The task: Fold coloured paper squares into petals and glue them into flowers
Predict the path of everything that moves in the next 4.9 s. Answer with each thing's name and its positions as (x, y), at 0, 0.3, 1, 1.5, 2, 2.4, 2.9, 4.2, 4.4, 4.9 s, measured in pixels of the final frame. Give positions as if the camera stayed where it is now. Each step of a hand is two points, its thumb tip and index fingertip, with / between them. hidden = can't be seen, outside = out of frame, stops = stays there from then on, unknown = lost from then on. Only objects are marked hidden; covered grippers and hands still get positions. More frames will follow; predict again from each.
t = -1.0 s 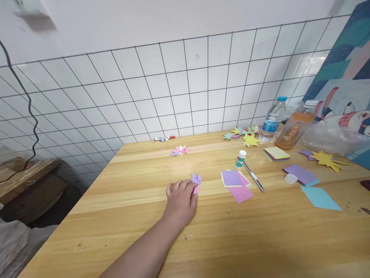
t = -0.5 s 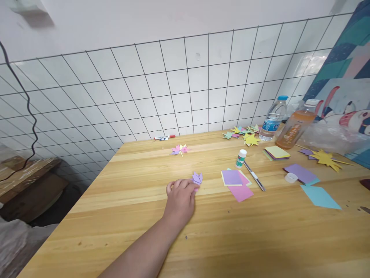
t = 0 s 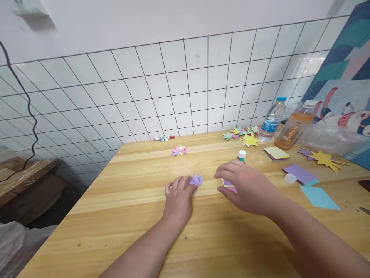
purple paper square: (227, 183) (228, 175) (231, 179) (201, 192) (204, 186) (204, 182) (207, 183) (207, 183) (209, 185) (205, 182)
left hand: (188, 192)/(198, 189) (185, 191)/(195, 187) (206, 205)/(213, 216) (199, 192)/(205, 199) (204, 194)/(203, 190) (207, 198)/(203, 189) (206, 196)/(204, 205) (204, 195)/(204, 205) (205, 197)/(205, 206) (203, 193)/(201, 205)

